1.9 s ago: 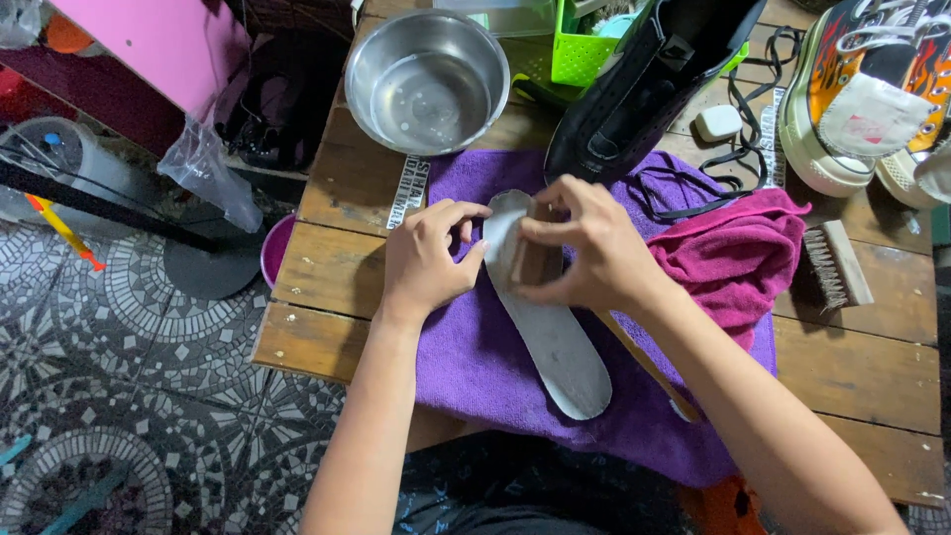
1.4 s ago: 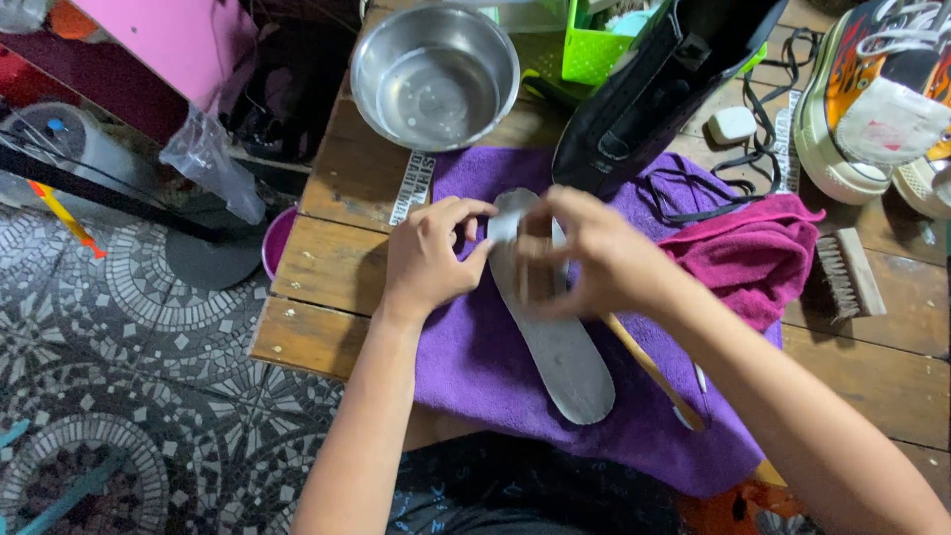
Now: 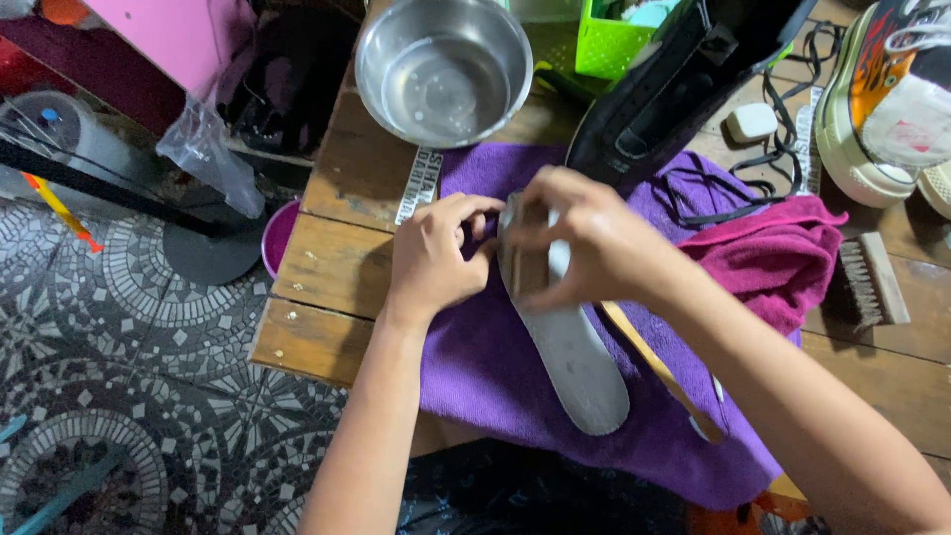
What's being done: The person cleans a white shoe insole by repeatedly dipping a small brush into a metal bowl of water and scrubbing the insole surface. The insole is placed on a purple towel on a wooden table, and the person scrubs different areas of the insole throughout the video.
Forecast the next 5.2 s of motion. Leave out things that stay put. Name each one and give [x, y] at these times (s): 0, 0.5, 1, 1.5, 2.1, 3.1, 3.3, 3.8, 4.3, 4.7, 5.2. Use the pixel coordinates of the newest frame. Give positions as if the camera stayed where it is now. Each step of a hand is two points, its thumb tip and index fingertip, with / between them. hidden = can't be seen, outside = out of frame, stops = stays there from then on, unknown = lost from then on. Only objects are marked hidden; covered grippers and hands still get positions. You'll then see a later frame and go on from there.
small wooden scrub brush: [528, 256] [537, 233] [573, 316] [568, 263] [525, 232] [569, 240] [576, 266] [605, 388] [615, 406] [602, 372] [589, 276]
right hand: [524, 307]/[511, 249] [527, 280]/[528, 218] [569, 375]/[558, 307] [562, 313]/[554, 251] [514, 279]/[509, 221] [571, 295]/[563, 230] [568, 326]/[563, 258] [600, 443]/[587, 381] [604, 468]/[607, 394] [600, 424]/[574, 366] [581, 331]/[574, 274]

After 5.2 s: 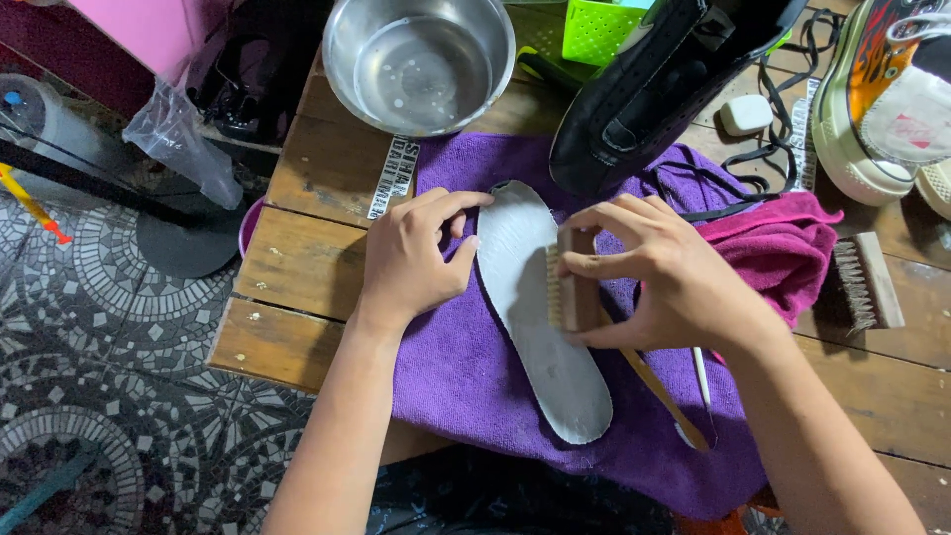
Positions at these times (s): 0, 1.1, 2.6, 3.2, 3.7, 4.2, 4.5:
small wooden scrub brush: [572, 279] [571, 258] [537, 248] [511, 261] [518, 284] [499, 238] [500, 219]
left hand: [465, 237]/[489, 205] [463, 237]/[491, 208] [464, 236]/[488, 205] [458, 244]/[488, 205] [460, 243]/[493, 204] [458, 237]/[448, 243] [466, 239]/[450, 242]
right hand: [564, 338]/[557, 277] [566, 315]/[567, 250] [518, 294]/[542, 234] [496, 301]/[489, 251] [493, 338]/[488, 272] [488, 289]/[476, 224] [488, 268]/[481, 210]

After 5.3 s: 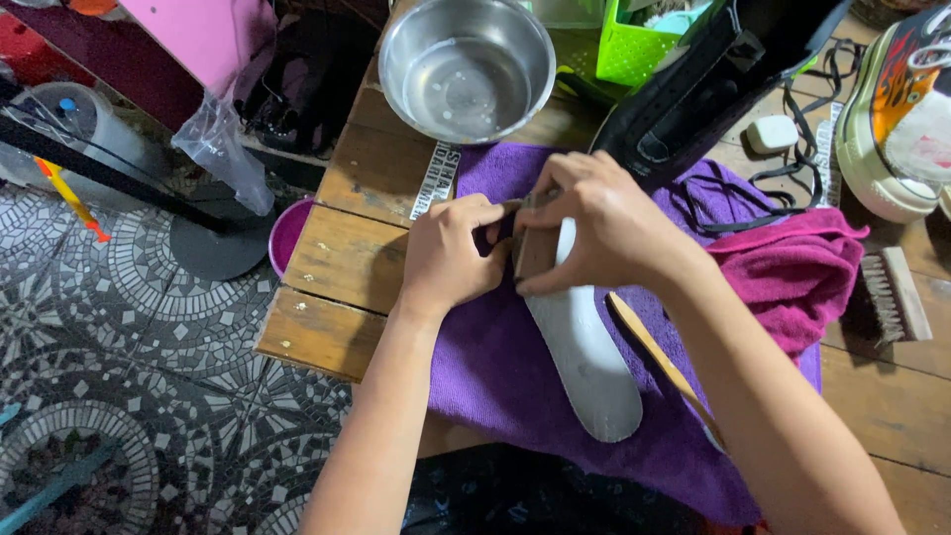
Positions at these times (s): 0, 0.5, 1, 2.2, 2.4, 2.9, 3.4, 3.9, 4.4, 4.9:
small wooden scrub brush: [538, 245] [544, 228] [538, 256] [543, 255] [555, 254] [550, 258] [539, 246] [539, 223] [550, 261] [568, 288]
left hand: [508, 241]/[494, 245] [511, 244]/[518, 217] [509, 242]/[504, 240] [509, 243]/[519, 226] [506, 242]/[517, 218] [503, 244]/[519, 217] [497, 247]/[518, 216] [502, 244]/[510, 239] [507, 241]/[511, 234] [505, 242]/[521, 214]
right hand: [520, 298]/[518, 231] [525, 276]/[538, 214] [524, 306]/[519, 243] [535, 306]/[530, 245] [548, 307]/[544, 249] [545, 311]/[534, 249] [536, 302]/[532, 235] [532, 269]/[531, 209] [544, 319]/[538, 264] [565, 347]/[560, 289]

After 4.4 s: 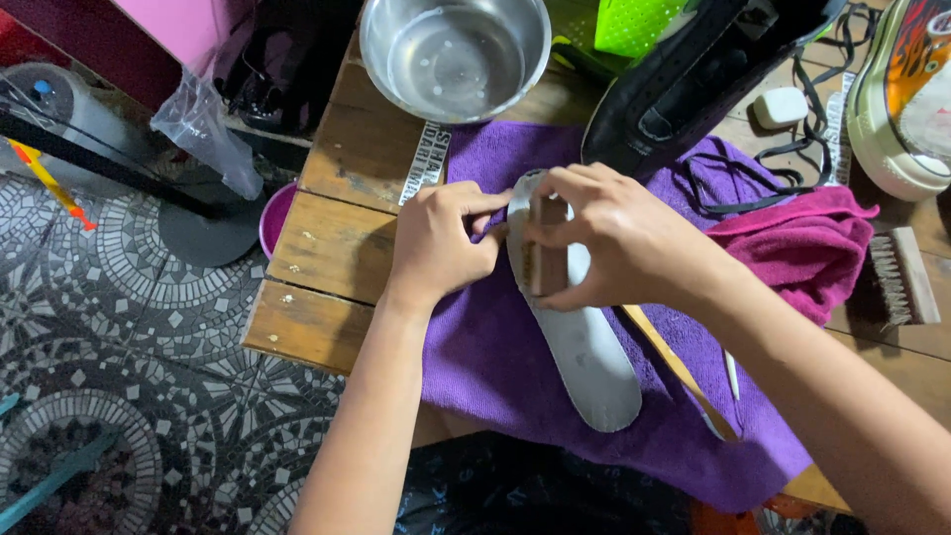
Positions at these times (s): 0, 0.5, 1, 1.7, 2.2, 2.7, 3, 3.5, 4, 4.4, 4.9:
small wooden scrub brush: [547, 248] [565, 276] [681, 212] [662, 206] [648, 215] [648, 216] [640, 224] [570, 295] [561, 260] [556, 268] [554, 258]
white shoe insole: [569, 308] [567, 304] [576, 301] [578, 308] [564, 353] [564, 353] [564, 353] [559, 353] stops
purple towel: [614, 306] [614, 306] [614, 306] [614, 306] [614, 306] [634, 327] [628, 316] [617, 309] stops
left hand: [501, 227]/[506, 220] [500, 228]/[516, 198] [591, 327]/[568, 311] [627, 425]/[585, 449] [543, 317]/[550, 323] [542, 229]/[546, 222] [550, 218]/[535, 199] [542, 217]/[558, 223] [541, 213]/[565, 218] [536, 212]/[560, 222] [536, 211]/[556, 216]
right hand: [541, 309]/[534, 251] [562, 338]/[556, 278] [660, 271]/[721, 154] [652, 263]/[704, 152] [641, 270]/[699, 150] [638, 269]/[701, 148] [628, 274]/[688, 153] [564, 352]/[573, 250] [549, 307]/[572, 235] [538, 310]/[560, 242] [536, 301]/[543, 217]

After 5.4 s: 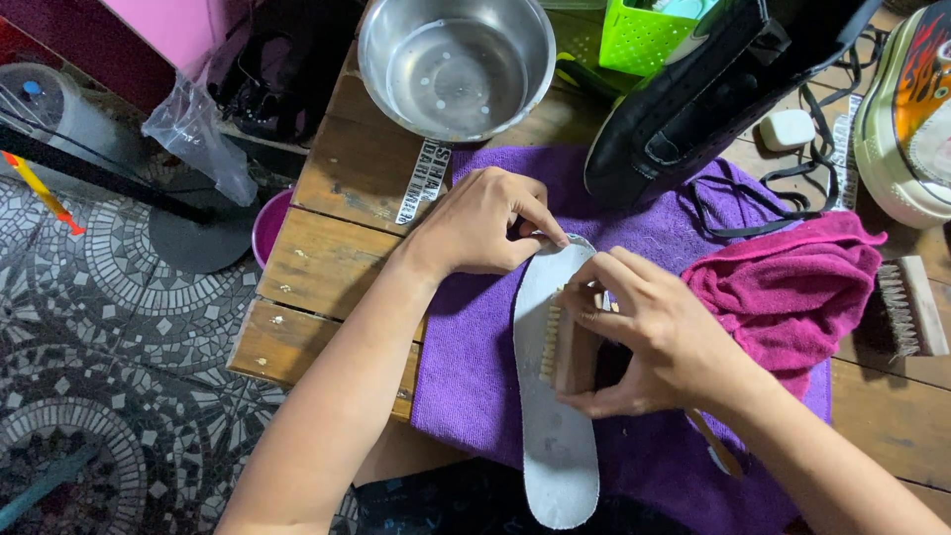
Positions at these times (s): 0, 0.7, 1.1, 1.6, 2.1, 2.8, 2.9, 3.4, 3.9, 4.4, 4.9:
small wooden scrub brush: [571, 343] [599, 356] [610, 305] [473, 62] [461, 57] [511, 86] [511, 83] [596, 197] [569, 294] [581, 299] [556, 307]
right hand: [548, 393]/[563, 313] [582, 387]/[585, 327] [588, 350]/[602, 283] [440, 97]/[468, 19] [427, 83]/[459, 30] [506, 49]/[511, 67] [512, 43]/[553, 115] [583, 232]/[604, 136] [546, 333]/[544, 251] [556, 343]/[557, 264] [534, 351]/[530, 275]

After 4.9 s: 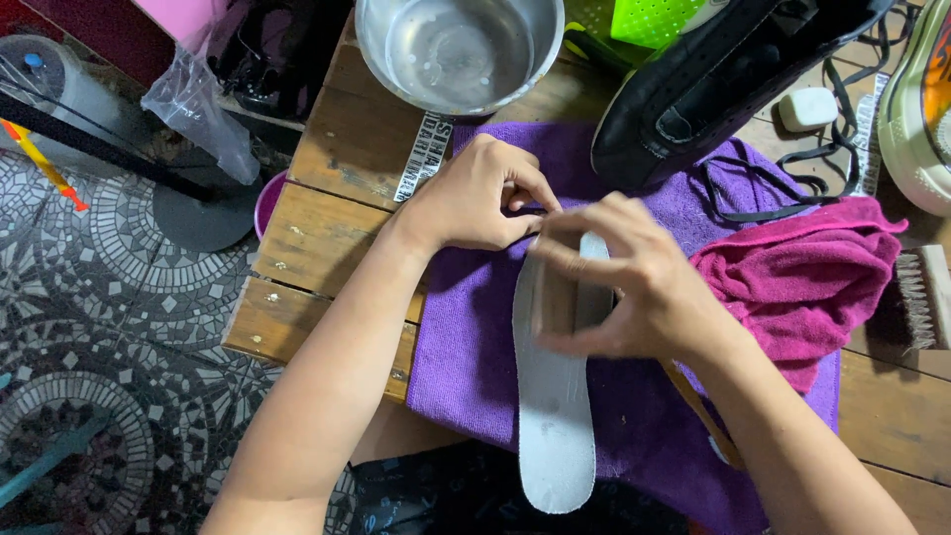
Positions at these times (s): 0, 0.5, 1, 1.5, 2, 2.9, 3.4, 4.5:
small wooden scrub brush: [554, 288] [574, 290] [541, 336] [557, 272] [555, 305] [584, 289] [599, 274] [593, 334]
left hand: [547, 218]/[559, 218] [547, 220]/[566, 218] [545, 221]/[562, 217] [531, 212]/[551, 216] [547, 215]/[556, 215] [548, 218]/[559, 219] [550, 218]/[560, 221] [565, 238]/[557, 222]
right hand: [531, 333]/[528, 254] [549, 334]/[553, 257] [521, 398]/[499, 317] [530, 318]/[532, 247] [536, 350]/[531, 278] [560, 340]/[569, 264] [574, 323]/[588, 245] [567, 382]/[561, 294]

